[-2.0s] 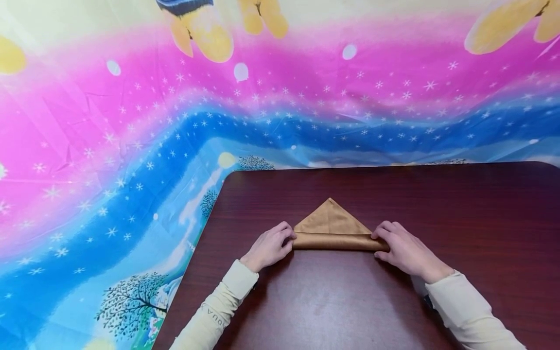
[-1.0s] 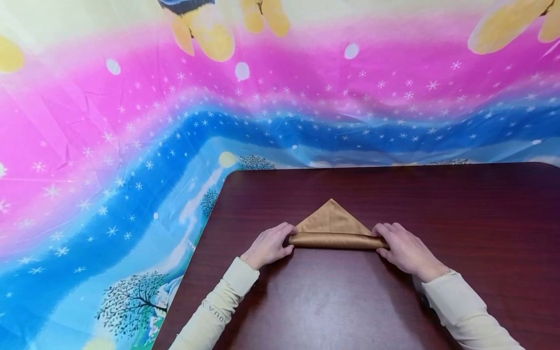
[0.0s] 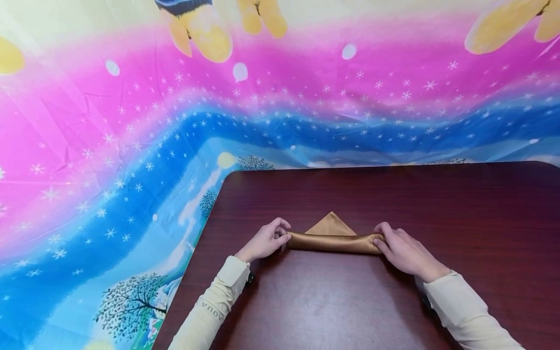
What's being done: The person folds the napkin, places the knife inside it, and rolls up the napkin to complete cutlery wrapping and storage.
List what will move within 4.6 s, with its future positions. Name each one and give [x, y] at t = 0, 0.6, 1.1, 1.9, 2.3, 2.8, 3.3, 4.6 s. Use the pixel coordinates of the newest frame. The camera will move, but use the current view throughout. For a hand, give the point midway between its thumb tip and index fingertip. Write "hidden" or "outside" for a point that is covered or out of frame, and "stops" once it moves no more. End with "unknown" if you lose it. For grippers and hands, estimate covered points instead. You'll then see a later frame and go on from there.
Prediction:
left hand: [293, 234] [293, 236] [294, 236] [298, 244] [297, 244] [296, 239] [293, 230] unknown
right hand: [378, 238] [379, 240] [378, 239] [377, 249] [379, 246] [378, 241] [376, 235] unknown

